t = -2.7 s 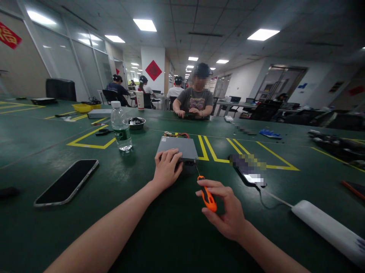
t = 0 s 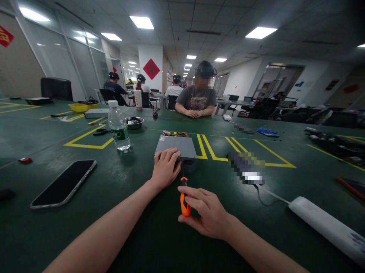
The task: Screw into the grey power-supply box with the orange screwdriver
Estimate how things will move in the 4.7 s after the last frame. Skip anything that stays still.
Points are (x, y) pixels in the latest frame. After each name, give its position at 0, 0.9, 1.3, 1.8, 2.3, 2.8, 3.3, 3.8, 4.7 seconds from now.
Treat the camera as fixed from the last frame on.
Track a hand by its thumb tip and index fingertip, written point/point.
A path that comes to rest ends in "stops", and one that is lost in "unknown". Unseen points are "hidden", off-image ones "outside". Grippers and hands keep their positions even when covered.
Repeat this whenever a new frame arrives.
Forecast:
orange and black screwdriver: (184, 194) (186, 193) (185, 191) (185, 192) (185, 191) (182, 193) (188, 192) (189, 191) (195, 183)
right hand: (181, 221)/(182, 203) (183, 213)/(181, 199) (186, 213)/(180, 200) (185, 215)/(180, 200) (185, 215)/(178, 199) (178, 220)/(176, 203) (185, 214)/(181, 201) (188, 209)/(184, 197) (189, 198)/(189, 190)

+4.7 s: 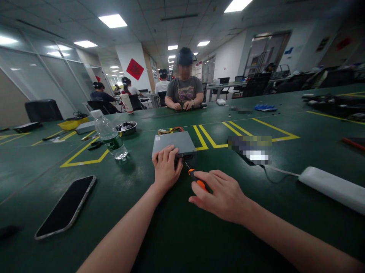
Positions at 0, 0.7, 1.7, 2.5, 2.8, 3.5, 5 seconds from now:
orange and black screwdriver: (197, 179) (197, 180) (215, 183) (212, 177) (208, 176) (208, 184) (214, 181)
right hand: (194, 196)/(192, 188) (201, 189)/(194, 185) (212, 185)/(213, 183) (210, 179)/(211, 178) (207, 185)/(207, 186) (201, 199)/(204, 190) (217, 188)/(213, 185)

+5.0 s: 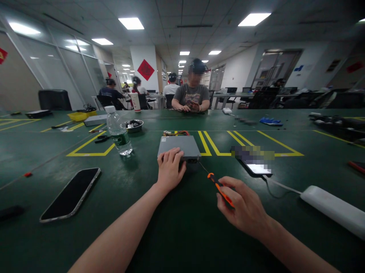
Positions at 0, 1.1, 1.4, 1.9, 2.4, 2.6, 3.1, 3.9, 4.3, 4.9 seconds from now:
orange and black screwdriver: (218, 187) (212, 185) (215, 187) (214, 187) (215, 187) (216, 185) (215, 186) (212, 186) (212, 187) (209, 185)
right hand: (220, 194)/(216, 191) (215, 196)/(206, 191) (214, 196)/(211, 189) (212, 196)/(209, 190) (215, 196)/(211, 189) (213, 195)/(210, 191) (215, 194)/(208, 192) (213, 196)/(208, 193) (213, 198)/(207, 191) (207, 194)/(202, 192)

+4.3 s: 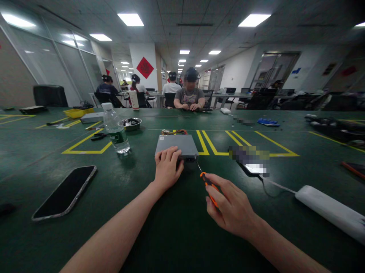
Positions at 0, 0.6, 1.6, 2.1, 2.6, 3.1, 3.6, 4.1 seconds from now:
orange and black screwdriver: (209, 186) (206, 184) (208, 184) (208, 185) (208, 186) (196, 188) (192, 190) (188, 192)
right hand: (210, 196)/(203, 190) (204, 192)/(198, 190) (207, 195)/(201, 183) (205, 198)/(201, 185) (204, 196)/(204, 186) (195, 199)/(193, 189) (190, 214)/(186, 199) (187, 219)/(184, 202)

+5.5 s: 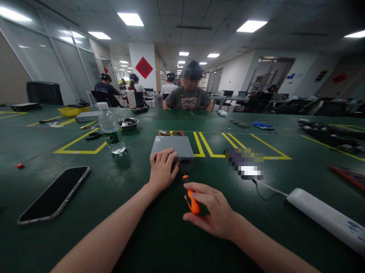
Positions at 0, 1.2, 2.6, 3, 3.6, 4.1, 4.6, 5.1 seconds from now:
orange and black screwdriver: (190, 193) (184, 194) (176, 204) (176, 207) (190, 192) stops
right hand: (188, 216)/(188, 197) (185, 215)/(181, 204) (184, 206)/(178, 201) (180, 224)/(166, 215) (195, 205)/(186, 203) (194, 201)/(186, 198) (188, 207)/(180, 197) (189, 207)/(183, 197)

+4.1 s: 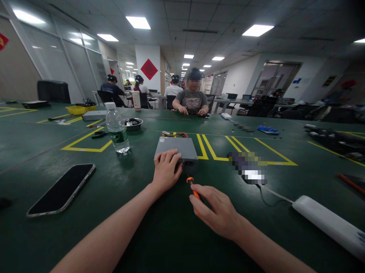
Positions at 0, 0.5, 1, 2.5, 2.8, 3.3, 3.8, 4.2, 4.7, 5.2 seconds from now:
orange and black screwdriver: (194, 191) (193, 193) (194, 191) (195, 194) (193, 193) (212, 191) (212, 188) (205, 192) stops
right hand: (198, 203)/(190, 200) (192, 209)/(185, 199) (193, 209)/(188, 198) (192, 209)/(192, 201) (193, 205)/(188, 195) (211, 200)/(206, 195) (213, 196)/(208, 190) (207, 213)/(201, 196) (209, 213)/(201, 199) (209, 215)/(200, 199)

